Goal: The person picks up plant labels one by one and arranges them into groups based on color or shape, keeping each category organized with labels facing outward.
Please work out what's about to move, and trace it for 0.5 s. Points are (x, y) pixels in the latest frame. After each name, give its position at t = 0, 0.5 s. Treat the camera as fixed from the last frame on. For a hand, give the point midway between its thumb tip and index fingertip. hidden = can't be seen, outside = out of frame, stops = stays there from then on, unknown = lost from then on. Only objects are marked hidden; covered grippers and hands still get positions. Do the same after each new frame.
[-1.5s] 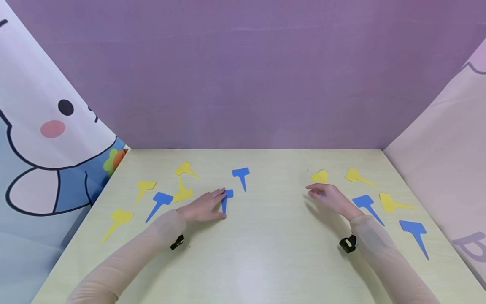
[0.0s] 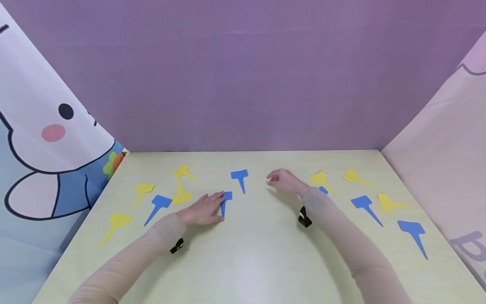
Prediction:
right hand: (266, 181) (254, 177)

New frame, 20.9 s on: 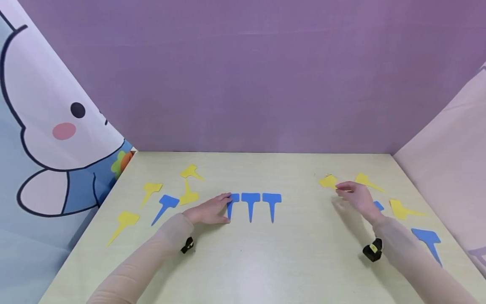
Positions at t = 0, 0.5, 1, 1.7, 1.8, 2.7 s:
right hand: (336, 188) (354, 188) (364, 193) (369, 201) (369, 202) (370, 207)

